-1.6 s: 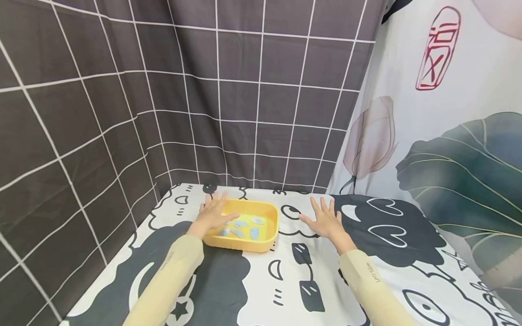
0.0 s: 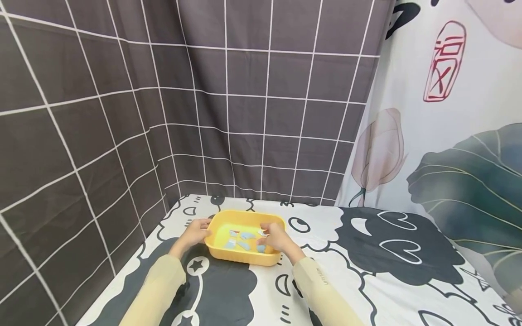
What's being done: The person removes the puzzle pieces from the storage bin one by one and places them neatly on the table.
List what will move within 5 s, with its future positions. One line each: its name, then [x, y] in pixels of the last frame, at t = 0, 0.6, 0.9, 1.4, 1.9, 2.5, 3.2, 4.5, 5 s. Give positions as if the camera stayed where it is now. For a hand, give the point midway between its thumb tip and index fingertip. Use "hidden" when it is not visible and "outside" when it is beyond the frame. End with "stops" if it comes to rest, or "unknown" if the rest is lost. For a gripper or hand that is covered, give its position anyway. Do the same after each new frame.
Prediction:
light blue puzzle piece: [261, 248] [259, 245] [260, 245] [260, 243] [262, 231] [302, 222] [304, 242] [301, 252] [301, 252]
right hand: [260, 236] [265, 249] [264, 247] [263, 248] [264, 234] [304, 225] [307, 246] [291, 224] [260, 231]

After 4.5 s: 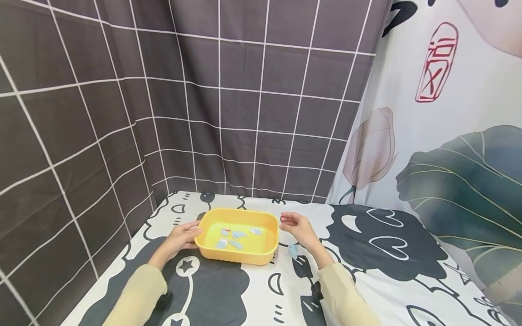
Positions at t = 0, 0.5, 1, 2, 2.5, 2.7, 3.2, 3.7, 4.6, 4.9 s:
light blue puzzle piece: [237, 244] [237, 244] [237, 244] [233, 242] [246, 218] [261, 213] [294, 223] [302, 240] [303, 245] [305, 248]
right hand: [284, 222] [253, 231] [236, 244] [236, 246] [250, 222] [264, 216] [298, 226] [309, 244] [309, 248] [301, 231]

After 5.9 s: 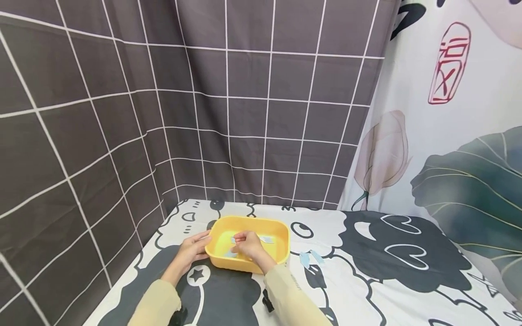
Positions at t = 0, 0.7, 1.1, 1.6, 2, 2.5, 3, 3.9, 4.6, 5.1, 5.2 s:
light blue puzzle piece: [231, 254] [231, 254] [230, 253] [230, 250] [243, 239] [272, 220] [310, 230] [334, 257] [335, 262] stops
right hand: [236, 246] [234, 254] [234, 254] [232, 252] [245, 241] [276, 221] [314, 232] [341, 260] [340, 248] [311, 227] [305, 226]

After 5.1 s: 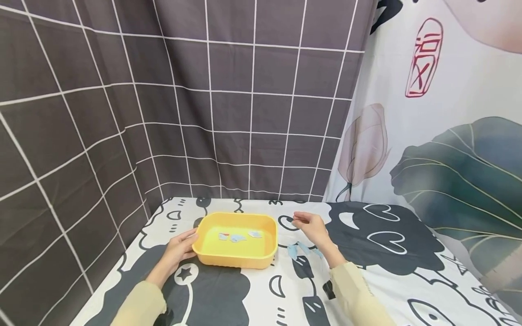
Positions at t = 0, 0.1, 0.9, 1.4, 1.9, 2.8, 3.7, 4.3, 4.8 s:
pale blue-white puzzle piece: [254, 234] [254, 234] [254, 234] [254, 235] [251, 235] [249, 234] [247, 225] [287, 215] [325, 225]
right hand: [298, 220] [292, 219] [254, 221] [256, 229] [254, 237] [254, 239] [251, 227] [291, 216] [328, 227]

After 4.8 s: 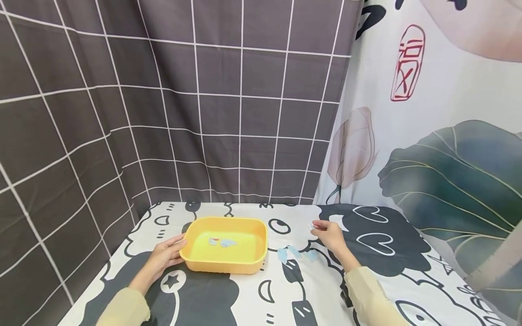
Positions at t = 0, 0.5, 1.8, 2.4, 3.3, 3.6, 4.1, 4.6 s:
pale blue-white puzzle piece: [314, 227] [326, 248] [328, 255] stops
right hand: [318, 230] [332, 247] [328, 248] [285, 236] [239, 237] [235, 242] [227, 247] [223, 247]

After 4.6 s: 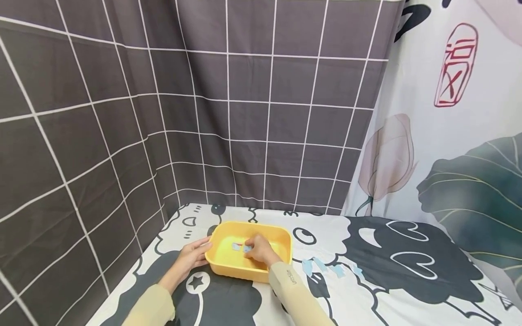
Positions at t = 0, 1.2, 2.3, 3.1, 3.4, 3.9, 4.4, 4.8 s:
light blue puzzle piece: [248, 249] [247, 238] [318, 229] [361, 261] [363, 265] [366, 266] [368, 270] [368, 270]
right hand: [246, 252] [250, 241] [322, 231] [369, 264] [371, 268] [372, 269] [371, 261] [356, 247]

